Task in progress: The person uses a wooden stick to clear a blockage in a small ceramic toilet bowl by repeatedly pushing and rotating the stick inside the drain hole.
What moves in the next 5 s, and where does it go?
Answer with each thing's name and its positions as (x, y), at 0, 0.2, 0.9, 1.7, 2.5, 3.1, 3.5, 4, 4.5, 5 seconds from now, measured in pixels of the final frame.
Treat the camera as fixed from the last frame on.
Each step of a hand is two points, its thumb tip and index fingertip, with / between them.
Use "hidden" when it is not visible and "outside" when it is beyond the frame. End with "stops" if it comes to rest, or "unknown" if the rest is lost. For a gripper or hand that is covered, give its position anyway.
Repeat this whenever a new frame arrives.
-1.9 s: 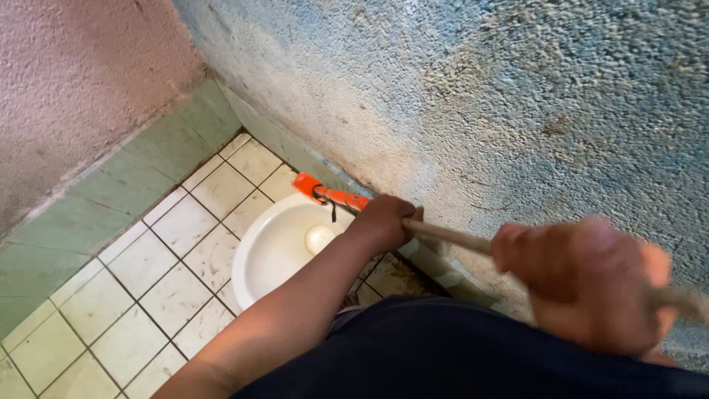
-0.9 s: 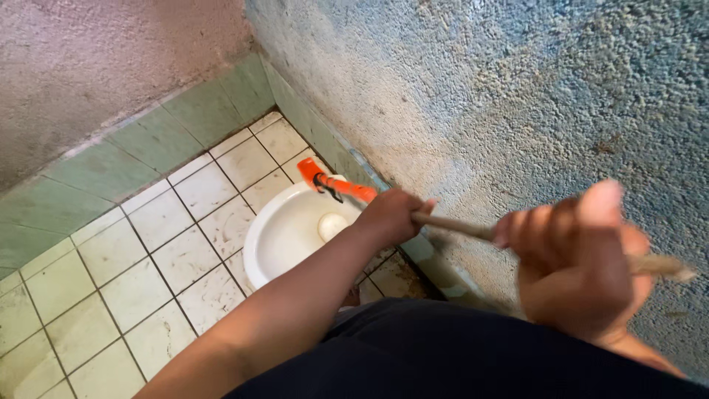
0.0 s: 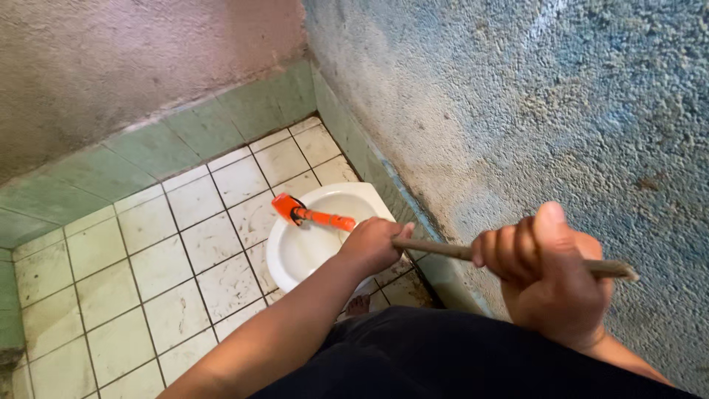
wooden stick with orange brush head: (425, 246) (417, 259) (433, 259) (476, 253) (424, 250) (459, 257) (442, 241) (449, 254) (388, 254) (433, 257)
left hand: (412, 228)/(395, 249) (406, 241)/(391, 262) (417, 250)/(402, 269) (469, 235)/(449, 253) (417, 231)/(399, 251) (448, 246)/(429, 256) (430, 227)/(412, 244) (445, 251)/(432, 263) (415, 269)/(408, 268) (418, 271)/(411, 268)
right hand: (549, 208)/(546, 270) (537, 210)/(543, 271) (560, 200)/(568, 267) (635, 244)/(624, 315) (548, 227)/(545, 292) (627, 225)/(614, 289) (583, 198)/(582, 260) (586, 189)/(592, 261) (398, 262)/(397, 274) (549, 174)/(560, 237)

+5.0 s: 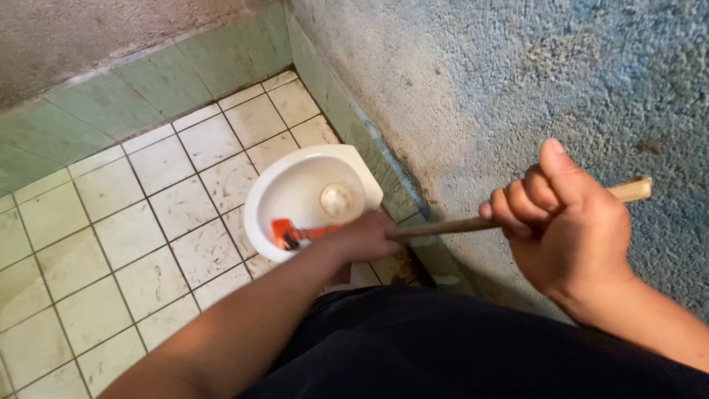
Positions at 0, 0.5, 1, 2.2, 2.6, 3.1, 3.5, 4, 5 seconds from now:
wooden stick with orange brush head: (419, 231) (410, 225) (356, 234) (418, 268) (493, 254) (481, 244) (472, 229) (455, 225) (426, 270)
left hand: (401, 244)/(394, 241) (393, 235)/(388, 237) (386, 254)/(382, 253) (412, 268)/(403, 270) (482, 235)/(460, 250) (468, 215)/(448, 222) (448, 205)/(431, 215) (437, 202)/(419, 216) (420, 232)/(405, 241)
right hand: (556, 142)/(562, 212) (496, 118)/(527, 191) (345, 246)/(349, 254) (554, 204)/(598, 297) (635, 286)/(606, 317) (603, 302)/(575, 312) (635, 260)/(589, 311) (597, 259)/(570, 312) (510, 331)/(498, 356)

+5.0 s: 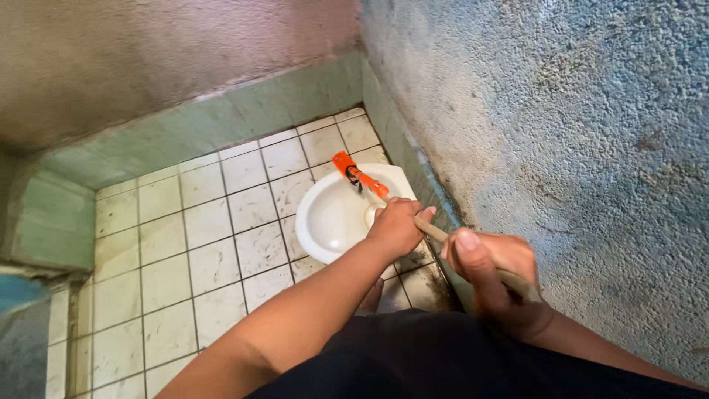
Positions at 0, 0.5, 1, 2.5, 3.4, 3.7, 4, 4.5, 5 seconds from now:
wooden stick with orange brush head: (425, 227) (434, 237) (439, 244) (438, 233) (465, 232) (445, 234) (445, 239) (440, 245) (438, 244)
left hand: (432, 212)/(419, 222) (441, 224)/(431, 226) (430, 239)/(423, 241) (439, 220)/(426, 230) (457, 222)/(444, 230) (441, 225)/(431, 233) (438, 233)/(426, 240) (434, 239)/(424, 247) (424, 240)/(419, 244)
right hand: (467, 236)/(463, 270) (471, 246)/(473, 278) (527, 221)/(524, 274) (499, 231)/(499, 277) (545, 221)/(536, 276) (527, 221)/(521, 274) (524, 226)/(521, 278) (528, 221)/(527, 274) (527, 216)/(529, 269)

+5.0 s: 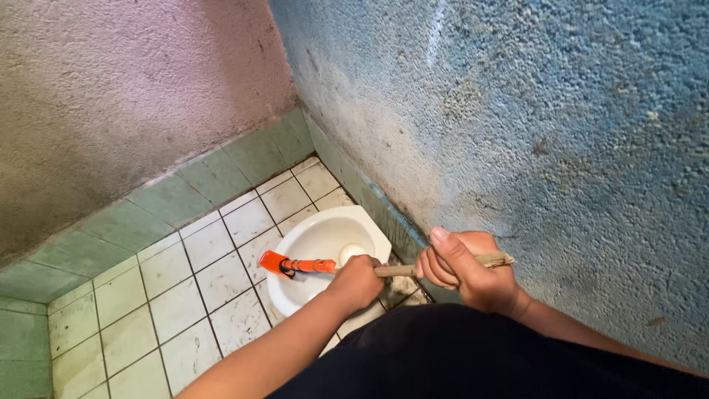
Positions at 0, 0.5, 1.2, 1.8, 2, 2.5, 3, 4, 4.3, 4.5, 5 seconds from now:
wooden stick with orange brush head: (390, 270) (389, 255) (393, 237) (404, 227) (406, 236) (434, 235) (460, 224) (394, 247) (398, 253) (391, 241) (390, 244)
left hand: (385, 269)/(383, 273) (384, 257)/(379, 263) (387, 243)/(383, 247) (397, 234)/(395, 236) (399, 239)/(397, 242) (422, 239)/(428, 237) (445, 233)/(441, 233) (388, 254)/(390, 253) (389, 260)/(390, 261) (385, 250)/(386, 247) (383, 253)/(384, 251)
right hand: (442, 231)/(457, 277) (440, 205)/(458, 251) (444, 183)/(457, 229) (460, 180)/(468, 231) (461, 191)/(472, 241) (498, 194)/(497, 248) (545, 164)/(542, 228) (448, 195)/(461, 247) (449, 183)/(474, 232) (443, 183)/(459, 232) (441, 174)/(461, 221)

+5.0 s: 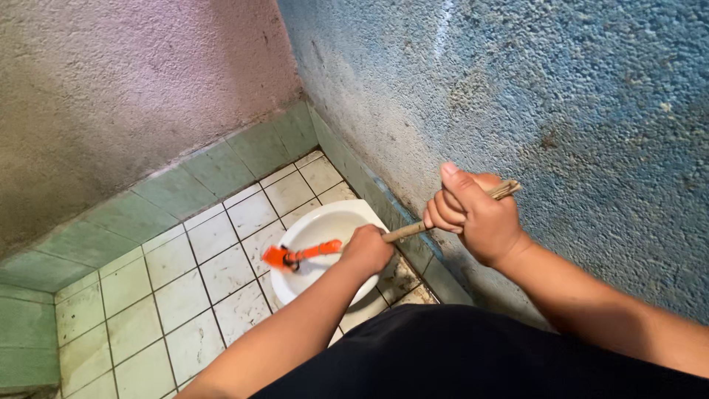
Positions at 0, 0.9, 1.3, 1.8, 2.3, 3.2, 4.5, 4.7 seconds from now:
wooden stick with orange brush head: (397, 234) (392, 238) (393, 236) (393, 236) (407, 228) (400, 226) (397, 232) (405, 221)
left hand: (388, 243)/(389, 241) (386, 243)/(386, 244) (386, 242)/(384, 242) (389, 244)/(389, 241) (404, 232)/(403, 233) (400, 233)/(401, 228) (393, 240)/(392, 238) (401, 231)/(398, 227)
right hand: (452, 161)/(471, 209) (438, 163)/(463, 212) (439, 171)/(460, 219) (441, 179)/(461, 225) (460, 177)/(469, 228) (441, 188)/(452, 236) (445, 174)/(461, 224) (442, 180)/(454, 230)

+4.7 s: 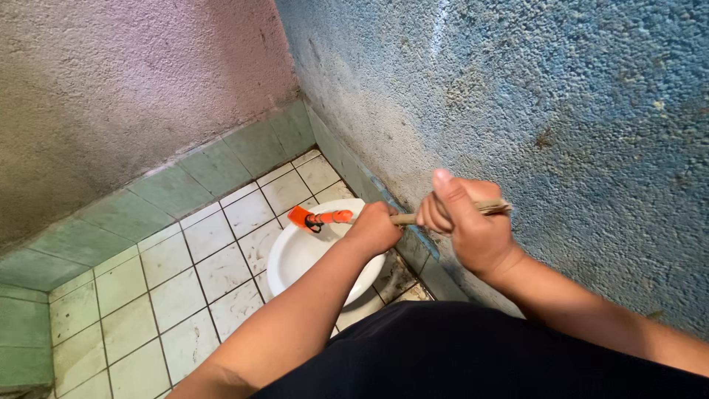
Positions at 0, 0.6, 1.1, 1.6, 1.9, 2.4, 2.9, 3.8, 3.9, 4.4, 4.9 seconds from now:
wooden stick with orange brush head: (402, 219) (401, 239) (411, 221) (400, 236) (401, 237) (460, 222) (409, 242) (375, 252) (358, 262) (358, 257) (345, 250)
left hand: (398, 229)/(396, 225) (393, 252)/(392, 246) (402, 231)/(404, 224) (394, 245)/(388, 244) (397, 247)/(391, 245) (451, 238)/(440, 238) (408, 262)/(389, 257) (376, 265)/(367, 272) (371, 271)/(368, 278) (387, 278)/(388, 273) (370, 270)/(371, 270)
right hand: (439, 177)/(451, 227) (452, 173)/(472, 221) (462, 178)/(469, 230) (450, 178)/(467, 227) (454, 173)/(468, 223) (515, 111)/(557, 174) (452, 160)/(476, 211) (385, 191)/(411, 229) (369, 217)/(388, 253) (346, 270)/(348, 275) (326, 253)/(326, 257)

